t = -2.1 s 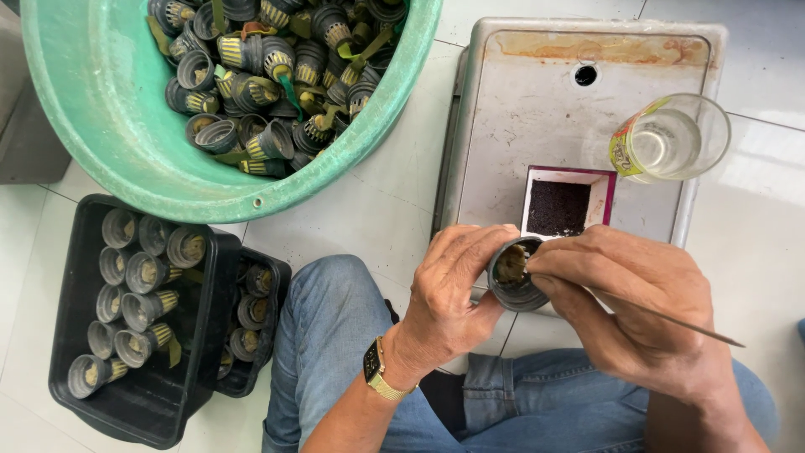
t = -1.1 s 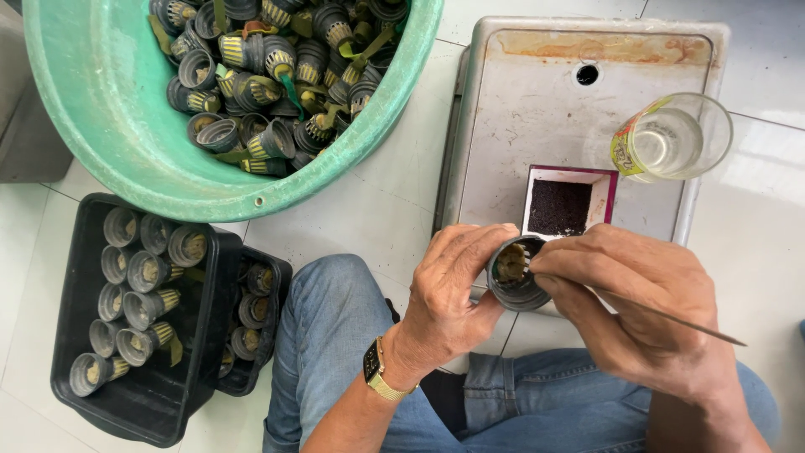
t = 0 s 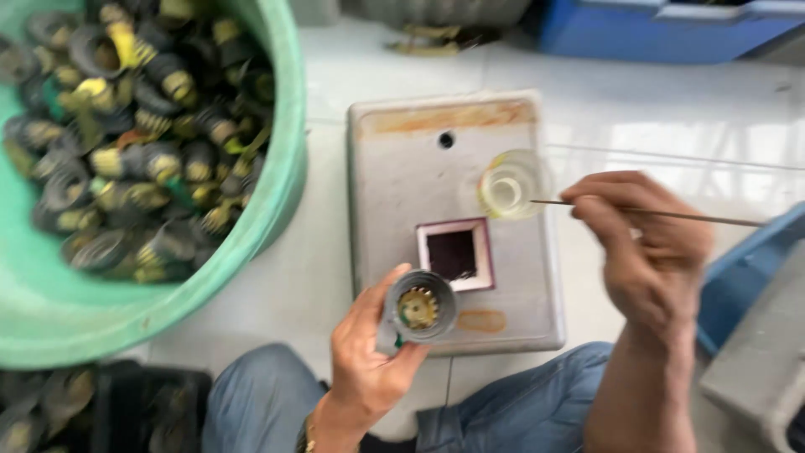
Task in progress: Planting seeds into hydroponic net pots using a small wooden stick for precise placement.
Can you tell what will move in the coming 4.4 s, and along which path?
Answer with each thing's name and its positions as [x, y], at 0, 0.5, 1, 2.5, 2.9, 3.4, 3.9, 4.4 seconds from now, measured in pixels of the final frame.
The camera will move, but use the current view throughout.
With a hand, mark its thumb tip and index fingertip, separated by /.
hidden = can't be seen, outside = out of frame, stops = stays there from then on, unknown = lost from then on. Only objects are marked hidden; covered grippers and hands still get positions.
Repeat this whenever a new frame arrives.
black plastic net pot with green wick: [420, 306] [389, 291] [389, 281] [377, 272] [399, 280] [389, 280] [372, 268] [401, 314]
thin wooden stick: [646, 211] [603, 201] [582, 181] [641, 197] [638, 189] [651, 201] [625, 217] [517, 272]
left hand: [427, 329]/[405, 273] [401, 323]/[400, 268] [384, 322]/[395, 264] [380, 308]/[363, 237] [393, 315]/[371, 235] [382, 310]/[356, 245] [370, 303]/[352, 238] [378, 340]/[404, 282]
right hand: [591, 193]/[578, 198] [567, 194]/[569, 189] [552, 196]/[550, 183] [604, 200]/[605, 193] [626, 193]/[621, 192] [625, 201]/[619, 198] [597, 212]/[590, 206] [505, 282]/[496, 271]

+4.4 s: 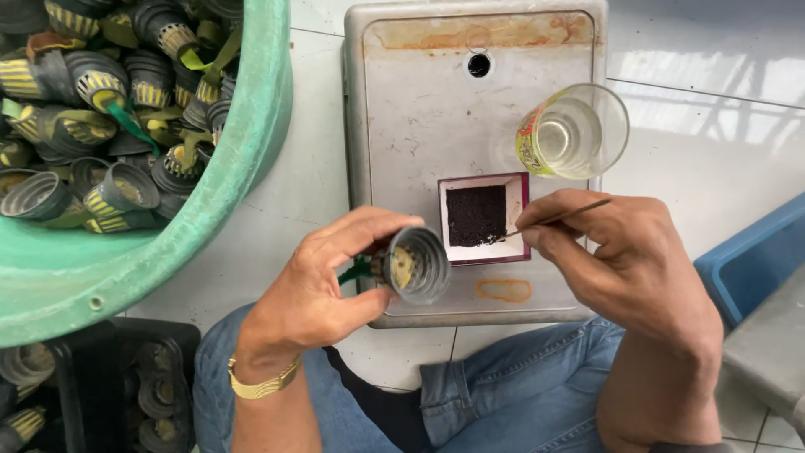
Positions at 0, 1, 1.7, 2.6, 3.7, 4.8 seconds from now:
black plastic net pot with green wick: [410, 266] [433, 301] [396, 273] [412, 260] [409, 255] [413, 249]
thin wooden stick: [553, 219] [569, 216] [576, 220] [520, 211] [568, 192] [592, 168]
left hand: [382, 294]/[415, 227] [409, 331]/[451, 273] [372, 312]/[401, 240] [411, 313]/[402, 208] [403, 307]/[398, 207] [411, 301]/[418, 229]
right hand: [537, 230]/[526, 217] [536, 237]/[523, 230] [555, 236]/[546, 222] [510, 219]/[503, 203] [545, 214]/[536, 202] [583, 174]/[576, 172]

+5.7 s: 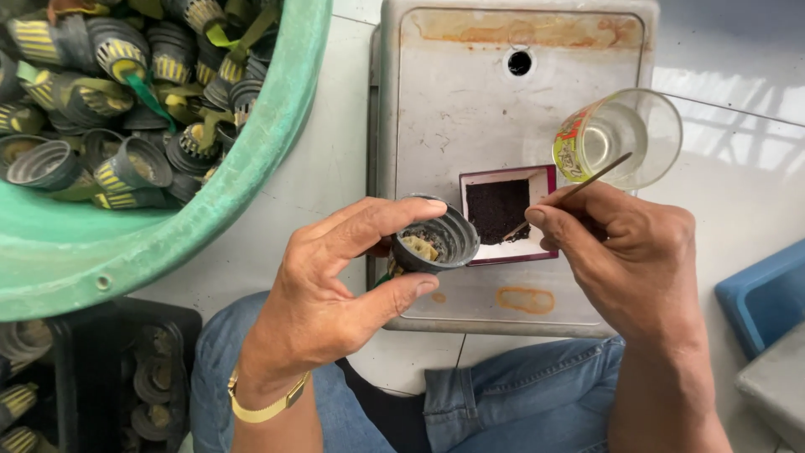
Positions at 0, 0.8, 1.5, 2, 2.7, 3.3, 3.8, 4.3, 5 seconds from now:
black plastic net pot with green wick: [433, 239] [424, 233] [424, 236] [425, 236] [433, 256] [460, 279] [456, 272] [448, 257] [450, 246]
thin wooden stick: [567, 196] [601, 185] [595, 178] [570, 186] [653, 213] [614, 306] [563, 327] [541, 358] [547, 350]
left hand: [428, 289]/[434, 209] [422, 286]/[425, 207] [423, 288]/[426, 207] [424, 288]/[426, 214] [409, 296]/[446, 201] [424, 310]/[468, 225] [426, 306]/[463, 222] [421, 290]/[458, 234] [426, 278]/[442, 244]
right hand: [537, 207]/[539, 203] [570, 203]/[568, 204] [562, 193]/[564, 193] [543, 204]/[549, 208] [639, 221]/[617, 225] [539, 285]/[546, 258] [502, 298]/[518, 275] [478, 313]/[486, 294] [483, 308]/[502, 285]

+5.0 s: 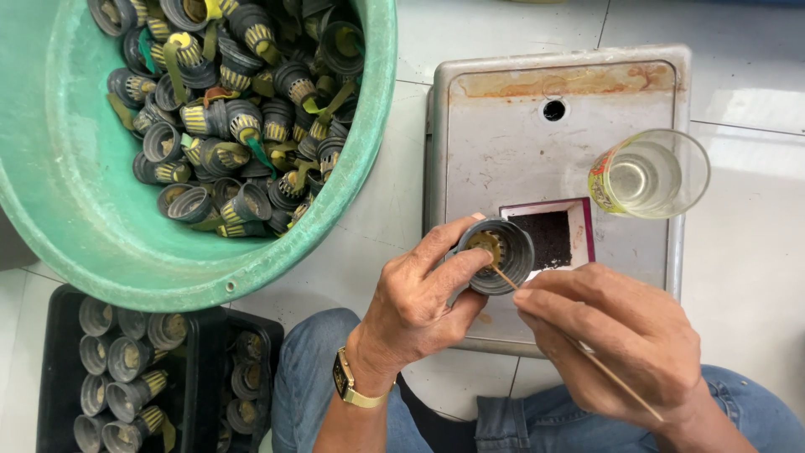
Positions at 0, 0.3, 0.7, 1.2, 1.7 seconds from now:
black plastic net pot with green wick: [494, 257] [491, 261] [517, 275] [524, 278] [548, 311]
thin wooden stick: [576, 342] [577, 345] [567, 338] [555, 329] [568, 328]
left hand: [475, 286]/[485, 254] [476, 291]/[483, 259] [486, 302]/[513, 241] [513, 299]/[519, 236] [524, 323]/[558, 261]
right hand: [520, 307]/[533, 284] [527, 315]/[541, 293] [710, 328]/[700, 312] [524, 317]/[548, 288] [554, 318]/[566, 302]

